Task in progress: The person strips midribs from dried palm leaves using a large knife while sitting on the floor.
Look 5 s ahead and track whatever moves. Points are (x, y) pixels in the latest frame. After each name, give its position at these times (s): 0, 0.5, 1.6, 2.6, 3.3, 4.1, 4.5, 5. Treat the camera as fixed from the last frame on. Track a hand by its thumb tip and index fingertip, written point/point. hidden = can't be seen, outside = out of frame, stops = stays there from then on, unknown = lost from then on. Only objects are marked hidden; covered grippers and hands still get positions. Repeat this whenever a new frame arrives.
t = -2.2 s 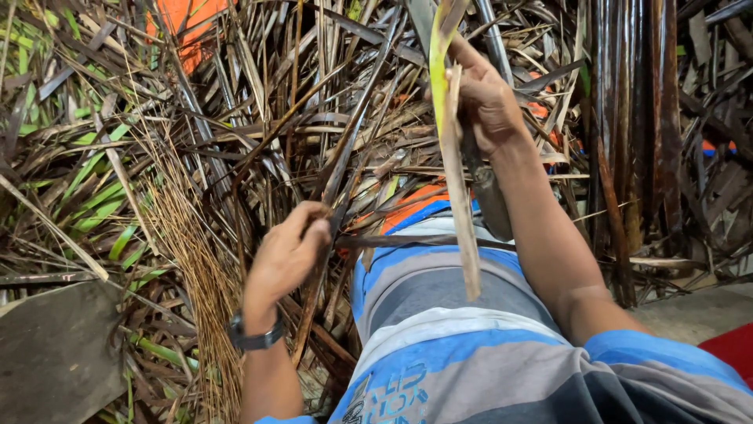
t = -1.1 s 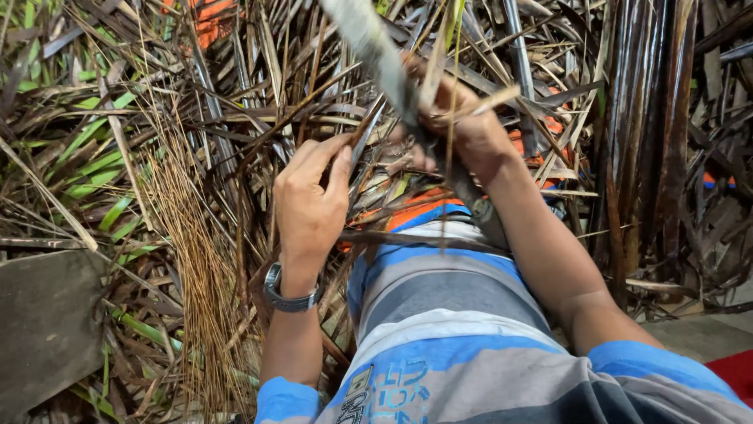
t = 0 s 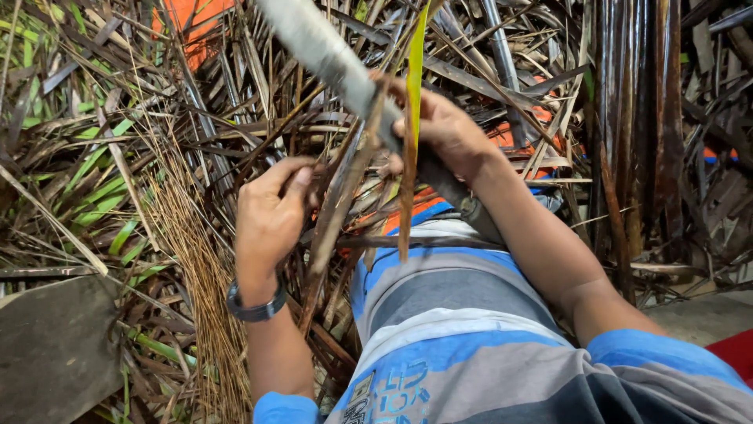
large knife with wooden handle: (379, 115) (444, 71) (474, 77) (458, 111) (443, 70) (363, 153) (358, 163) (358, 164)
palm leaf with thin midrib: (376, 94) (408, 75) (391, 51) (350, 36) (297, 10) (287, 92) (351, 123) (350, 120)
left hand: (301, 174)/(323, 171) (300, 212)/(315, 215) (309, 204)/(327, 211) (353, 126)/(367, 131) (276, 112)/(287, 111) (250, 141)/(268, 136) (341, 180)/(358, 180) (325, 166)/(346, 167)
right hand: (401, 135)/(378, 81) (451, 77)/(436, 20) (454, 57)/outside (446, 70)/(464, 26) (440, 75)/(443, 18) (378, 166)/(354, 117) (379, 180)/(352, 129) (383, 183)/(356, 128)

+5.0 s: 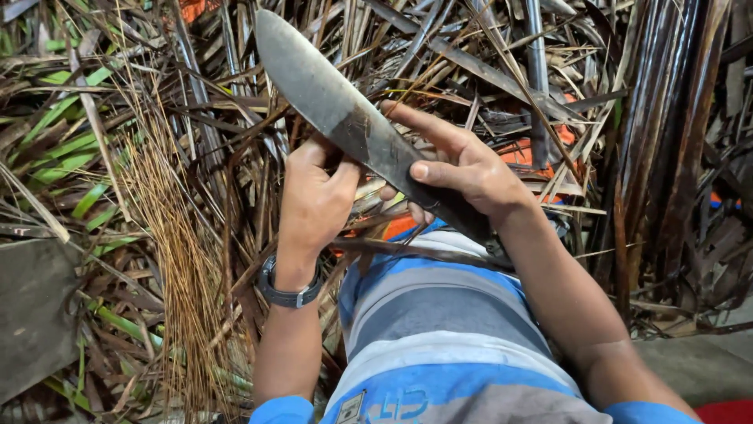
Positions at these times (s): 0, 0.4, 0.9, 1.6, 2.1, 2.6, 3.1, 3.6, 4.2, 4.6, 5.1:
large knife with wooden handle: (386, 151) (397, 133) (413, 119) (413, 134) (403, 140) (420, 127) (410, 128) (435, 110) (414, 128) (440, 107) (469, 94)
palm leaf with thin midrib: (382, 100) (401, 90) (415, 79) (409, 85) (405, 98) (419, 86) (415, 87) (433, 76) (418, 87) (437, 74) (429, 93)
left hand: (346, 147)/(369, 151) (367, 143)/(373, 149) (368, 149)/(382, 150) (368, 149)/(372, 159) (375, 153)/(377, 162) (375, 164)/(376, 161) (376, 166)/(378, 169) (378, 174)/(381, 171) (369, 167)/(368, 161) (369, 174)/(372, 172) (358, 182)/(362, 175)
right hand: (411, 176)/(388, 110) (426, 162)/(401, 94) (436, 147)/(416, 76) (437, 156)/(404, 93) (433, 165)/(396, 109) (447, 152)/(411, 92) (444, 160)/(405, 97) (463, 140)/(431, 77) (447, 158)/(407, 94) (467, 139)/(437, 73) (482, 118)/(467, 47)

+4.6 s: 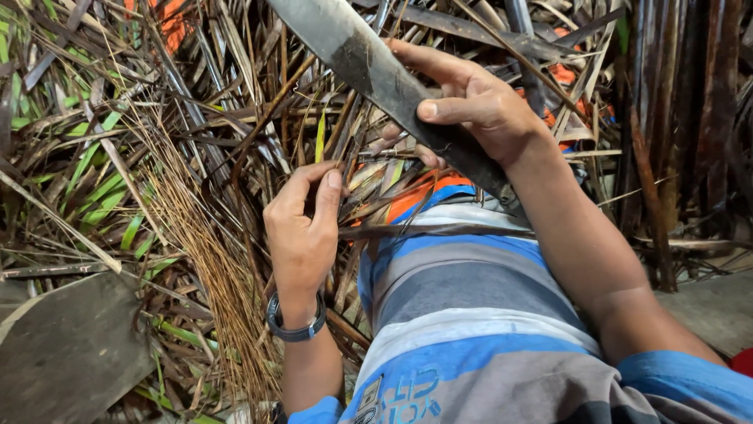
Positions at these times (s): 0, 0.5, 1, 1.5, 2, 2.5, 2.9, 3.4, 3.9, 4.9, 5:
large knife with wooden handle: (392, 88) (423, 65) (374, 113) (386, 90) (402, 79) (405, 76) (405, 74) (404, 75) (381, 111) (394, 91) (394, 93)
palm leaf with thin midrib: (382, 53) (378, 75) (362, 65) (375, 54) (375, 62) (371, 79) (369, 80) (376, 64) (387, 32) (393, 34) (390, 40)
left hand: (334, 175)/(341, 171) (324, 184)/(331, 176) (313, 162)/(323, 152) (322, 180)/(325, 166) (318, 196)/(321, 182) (313, 214)/(315, 202) (311, 221)/(313, 209) (322, 209)/(323, 195) (347, 125)/(361, 124) (357, 132)/(358, 118) (357, 133)/(358, 118)
right hand: (423, 118)/(385, 50) (439, 90)/(413, 14) (397, 136)/(361, 66) (415, 119)/(376, 51) (428, 103)/(390, 37) (431, 102)/(391, 34) (432, 101)/(393, 33) (428, 102)/(393, 30) (410, 127)/(368, 64) (419, 112)/(387, 50) (420, 115)/(385, 55)

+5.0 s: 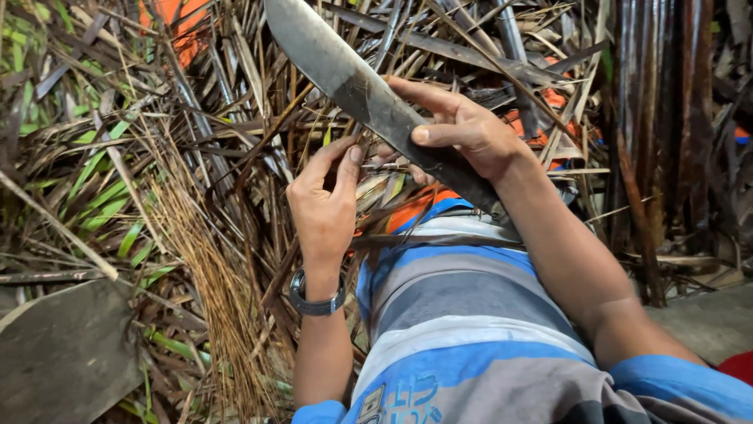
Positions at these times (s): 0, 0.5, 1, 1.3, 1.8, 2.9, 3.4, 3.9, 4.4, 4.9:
large knife with wooden handle: (391, 118) (396, 120) (411, 103) (374, 156) (405, 106) (495, 84) (360, 169) (402, 111) (444, 84) (357, 191)
palm leaf with thin midrib: (388, 71) (389, 71) (396, 77) (368, 100) (395, 74) (333, 109) (352, 108) (384, 68) (372, 99) (344, 121)
left hand: (355, 154)/(357, 140) (359, 156)/(356, 139) (348, 167)/(349, 156) (337, 157)/(351, 158) (346, 169)/(349, 161) (278, 226)/(282, 214) (323, 167)/(332, 157) (328, 184)/(326, 168) (306, 209)/(304, 194) (308, 193)/(320, 191)
right hand: (414, 139)/(383, 83) (421, 144)/(383, 82) (438, 131)/(399, 60) (400, 172)/(360, 120) (431, 132)/(396, 68) (492, 70)/outside (386, 182)/(344, 134) (426, 137)/(384, 67) (457, 106)/(429, 21) (373, 194)/(332, 149)

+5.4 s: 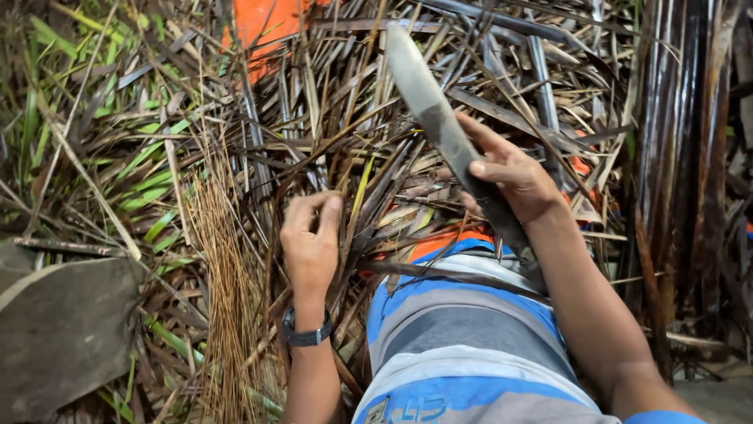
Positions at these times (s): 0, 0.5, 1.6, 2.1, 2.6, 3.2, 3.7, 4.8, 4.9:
large knife with wooden handle: (461, 155) (462, 165) (490, 142) (425, 181) (454, 142) (428, 189) (434, 187) (470, 158) (438, 181)
palm leaf with thin midrib: (359, 124) (314, 161) (453, 225) (420, 154) (428, 150) (407, 161) (411, 166) (422, 146) (413, 153)
left hand: (333, 200)/(335, 196) (192, 210)/(200, 209) (384, 221)/(411, 224) (398, 185)/(396, 198) (394, 183)/(406, 195) (393, 180)/(409, 201) (387, 192)/(396, 213) (386, 180)/(399, 170) (391, 179)/(405, 175)
right hand: (471, 169)/(455, 113) (467, 173)/(450, 123) (488, 152)/(482, 109) (439, 194)/(419, 153) (462, 161)/(443, 113) (435, 202)/(403, 161) (433, 197)/(409, 168) (469, 157)/(456, 109) (440, 185)/(422, 140)

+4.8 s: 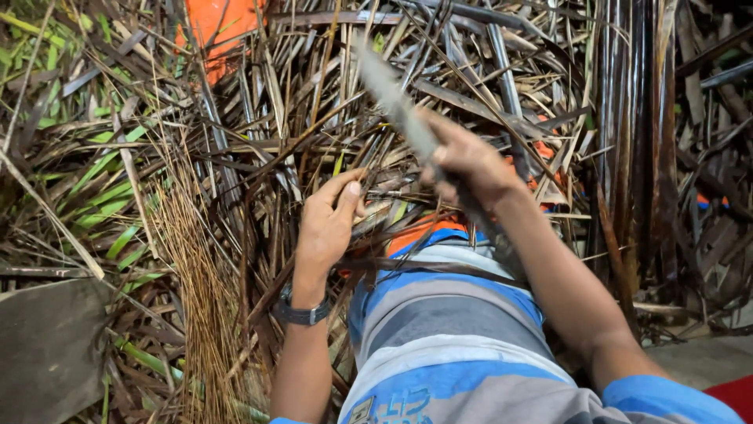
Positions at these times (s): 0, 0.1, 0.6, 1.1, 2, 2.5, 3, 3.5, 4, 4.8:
large knife with wooden handle: (435, 159) (404, 185) (423, 168) (454, 156) (482, 169) (482, 169) (482, 169) (482, 169) (482, 169) (466, 148)
palm leaf with thin midrib: (388, 147) (380, 154) (378, 161) (286, 150) hidden hidden hidden hidden hidden hidden
long dried brown palm leaf: hidden hidden hidden hidden hidden (663, 37) (658, 1) hidden hidden (373, 64)
left hand: (354, 184)/(367, 173) (359, 182)/(374, 177) (362, 186)/(376, 173) (283, 223)/(294, 204) (313, 183)/(299, 170) (328, 197)/(322, 184) (340, 198)/(338, 186) (349, 200)/(346, 186) (361, 198)/(371, 186) (388, 198)/(393, 194)
right hand: (435, 156)/(420, 107) (409, 186)/(388, 141) (432, 168)/(413, 130) (455, 140)/(446, 101) (514, 97)/(498, 110) (677, 97)/(674, 84) (644, 38)/(651, 31) unknown

